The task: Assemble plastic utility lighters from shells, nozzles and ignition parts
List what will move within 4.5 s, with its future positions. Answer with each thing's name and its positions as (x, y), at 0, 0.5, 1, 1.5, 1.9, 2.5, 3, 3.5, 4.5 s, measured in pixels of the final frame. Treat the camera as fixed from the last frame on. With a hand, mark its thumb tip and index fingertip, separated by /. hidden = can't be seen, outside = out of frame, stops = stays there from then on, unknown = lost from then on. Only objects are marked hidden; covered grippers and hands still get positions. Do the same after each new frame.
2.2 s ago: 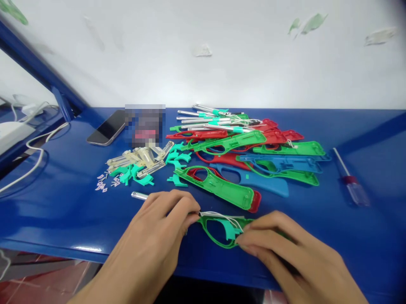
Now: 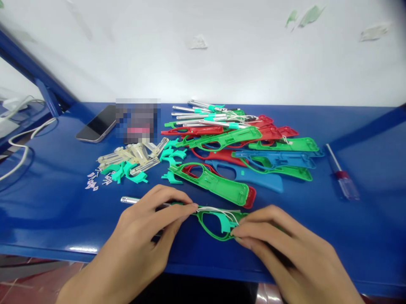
left hand: (182, 210)/(203, 214) (183, 205)/(202, 204) (198, 210)/(217, 208) (196, 206)/(216, 215) (198, 204)/(214, 211) (202, 203)/(214, 205) (199, 203)/(209, 209) (198, 206)/(210, 207) (135, 217)/(154, 209)
right hand: (249, 227)/(234, 239) (250, 234)/(227, 232) (254, 236)/(228, 242) (254, 237)/(231, 249) (251, 236)/(231, 247) (254, 231)/(232, 244) (254, 234)/(231, 243) (253, 235)/(231, 241) (262, 257)/(256, 249)

